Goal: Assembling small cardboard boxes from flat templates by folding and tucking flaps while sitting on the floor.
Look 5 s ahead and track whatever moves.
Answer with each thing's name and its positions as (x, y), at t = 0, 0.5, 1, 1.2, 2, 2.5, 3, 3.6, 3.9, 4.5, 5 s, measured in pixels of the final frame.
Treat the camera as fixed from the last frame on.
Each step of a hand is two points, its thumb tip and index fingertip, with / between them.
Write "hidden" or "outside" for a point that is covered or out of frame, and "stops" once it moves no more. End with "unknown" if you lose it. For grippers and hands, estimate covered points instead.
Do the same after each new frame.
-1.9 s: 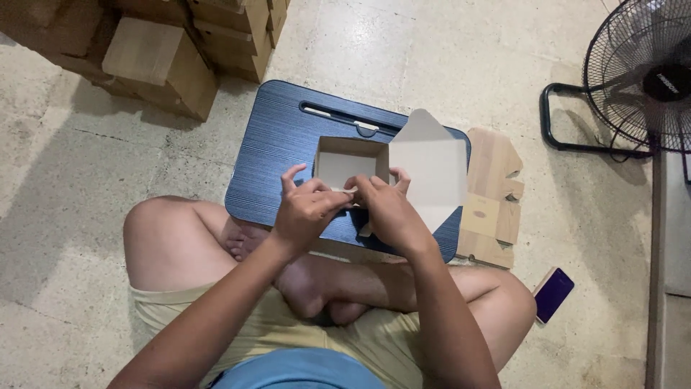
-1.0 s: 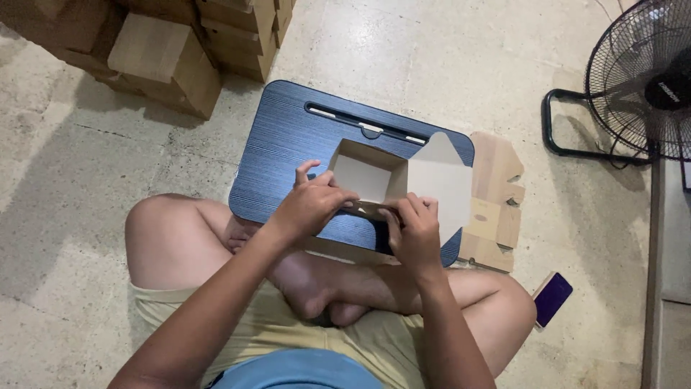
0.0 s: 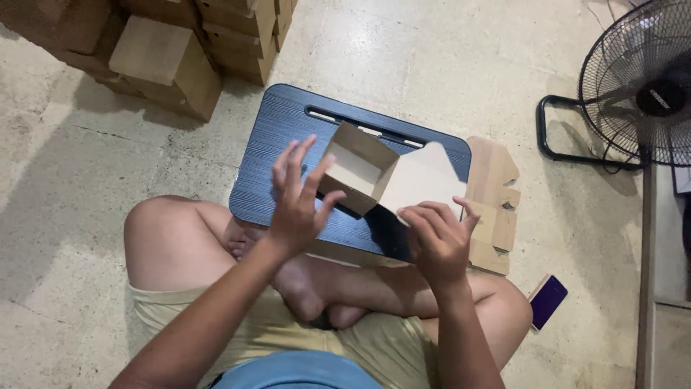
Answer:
wood-grain cardboard box: (365, 175) (357, 180) (373, 215) (373, 215) (382, 215) (380, 210) (388, 215) (389, 215) (388, 212) (376, 203) (359, 197)
left hand: (344, 190)/(333, 156) (347, 217)/(334, 158) (354, 260)/(374, 196) (354, 260)/(377, 198) (368, 261)/(390, 200) (362, 257)/(390, 198) (366, 261)/(398, 210) (360, 262)/(391, 224) (359, 258)/(389, 216) (346, 253)/(355, 181) (319, 154)/(321, 158)
right hand: (408, 215)/(397, 212) (425, 208)/(407, 203) (385, 217)/(396, 209) (387, 220)/(400, 204) (382, 216)/(392, 206) (405, 208)/(418, 191) (396, 219)/(402, 214) (394, 227)/(402, 222) (381, 225)/(396, 199) (388, 256)/(419, 203) (385, 213)/(389, 192)

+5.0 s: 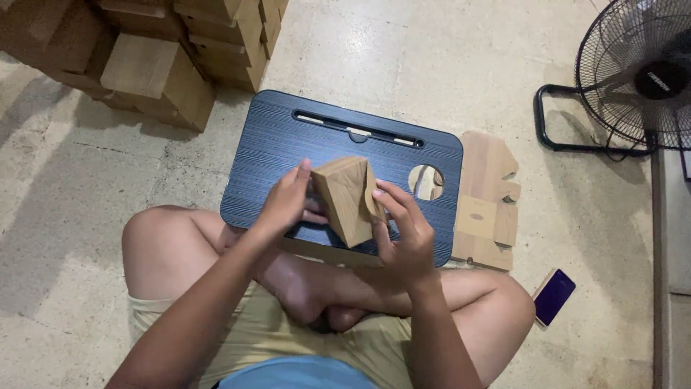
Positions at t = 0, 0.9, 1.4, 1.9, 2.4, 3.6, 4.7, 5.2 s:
wood-grain cardboard box: (348, 200) (347, 208) (351, 209) (350, 212) (349, 214) (313, 220) (127, 55) (148, 57)
left hand: (306, 159)/(311, 163) (341, 253)/(340, 177) (346, 261)/(353, 193) (345, 263)/(356, 198) (348, 267)/(355, 203) (325, 267)/(305, 197) (178, 178)/(188, 166) (188, 178)/(201, 170)
right hand: (372, 215)/(374, 193) (378, 218)/(355, 210) (379, 220)/(358, 205) (377, 225)/(358, 208) (371, 227)/(353, 209) (357, 268)/(332, 192) (145, 82)/(137, 38) (130, 93)/(122, 47)

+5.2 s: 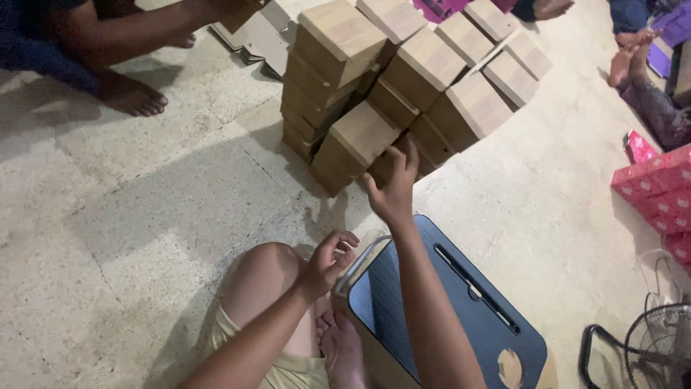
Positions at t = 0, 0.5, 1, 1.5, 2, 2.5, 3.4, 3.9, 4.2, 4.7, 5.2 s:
wood-grain cardboard box template: outside outside outside outside outside outside outside (548, 375) (555, 378) (557, 382) outside
left hand: (354, 251)/(355, 245) (405, 325)/(400, 314) (472, 381)/(478, 376) (468, 372)/(472, 368) (469, 374)/(470, 368) (469, 374)/(468, 367) (484, 383)/(479, 380) (449, 355)/(460, 329) (448, 358)/(462, 321) (455, 372)/(465, 327) (462, 378)/(470, 333)
right hand: (365, 173)/(387, 149) (522, 372)/(540, 360) outside outside outside outside outside outside (470, 382)/(518, 373) (461, 378)/(493, 353) outside/(534, 377)

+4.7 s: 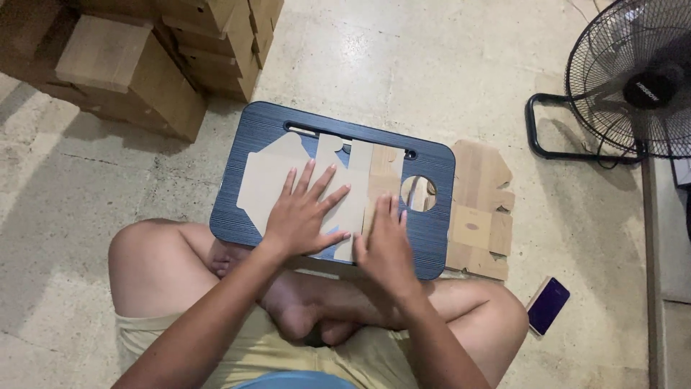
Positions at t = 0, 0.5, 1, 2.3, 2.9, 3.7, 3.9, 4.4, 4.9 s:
wood-grain cardboard box template: (337, 200) (347, 204) (379, 207) (338, 209) (339, 210) (339, 213) (346, 216) (349, 216) (334, 210)
left hand: (350, 234)/(348, 188) (358, 235)/(356, 190) (304, 216)/(308, 190) (290, 233)/(349, 204) (357, 252)/(357, 229) (255, 170)/(254, 186) (299, 213)/(300, 226) (333, 246)/(331, 209) (341, 248)/(348, 218)
right hand: (357, 236)/(379, 196) (423, 235)/(433, 191) (466, 224)/(470, 207) (401, 207)/(384, 178) (385, 235)/(391, 200) (365, 255)/(368, 210) (363, 254)/(368, 209) (363, 255)/(368, 208) (360, 301)/(363, 225)

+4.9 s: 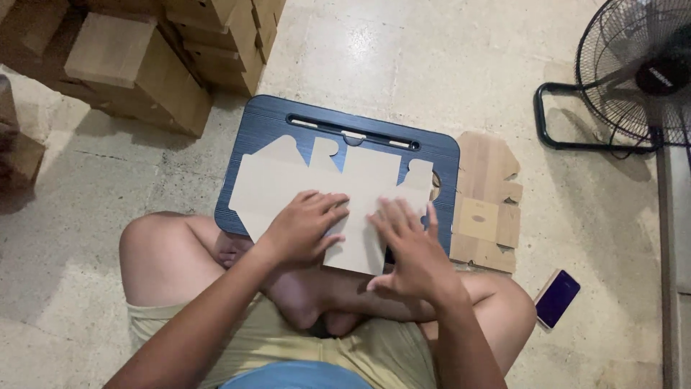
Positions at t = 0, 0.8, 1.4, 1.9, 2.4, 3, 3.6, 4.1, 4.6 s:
left hand: (344, 238)/(351, 208) (332, 202)/(342, 193) (342, 221)/(354, 211) (342, 220)/(352, 210) (333, 229)/(340, 219) (331, 231)/(341, 219) (307, 224)/(311, 197) (313, 221)/(318, 198) (316, 218)/(318, 199)
right hand: (364, 291)/(366, 216) (367, 236)/(380, 190) (391, 301)/(385, 218) (403, 241)/(411, 199) (407, 204)/(439, 166) (417, 206)/(396, 205) (381, 193)/(380, 157) (353, 199)/(369, 195) (346, 173)/(336, 145)

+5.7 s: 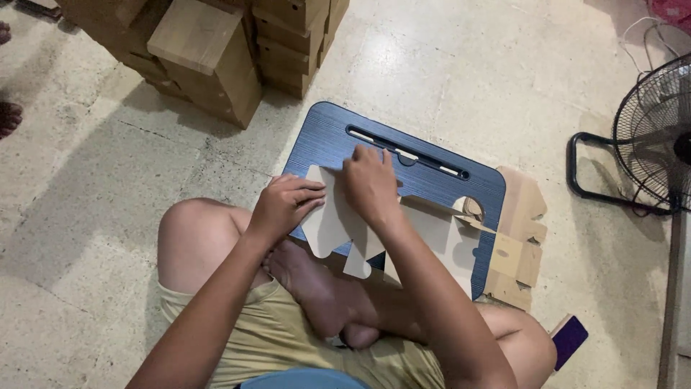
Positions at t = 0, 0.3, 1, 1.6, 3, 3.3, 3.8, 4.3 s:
left hand: (323, 200)/(327, 195) (323, 199)/(322, 197) (321, 200)/(321, 198) (322, 198)/(320, 198) (409, 239)/(410, 236) (410, 244)/(412, 241) (409, 243)/(412, 242) (408, 244)/(410, 247)
right hand: (352, 177)/(348, 170) (337, 203)/(345, 188) (338, 228)/(338, 196) (368, 295)/(377, 216) (465, 259)/(464, 259) (433, 250)/(441, 248) (437, 254)/(432, 246) (432, 252)/(435, 259)

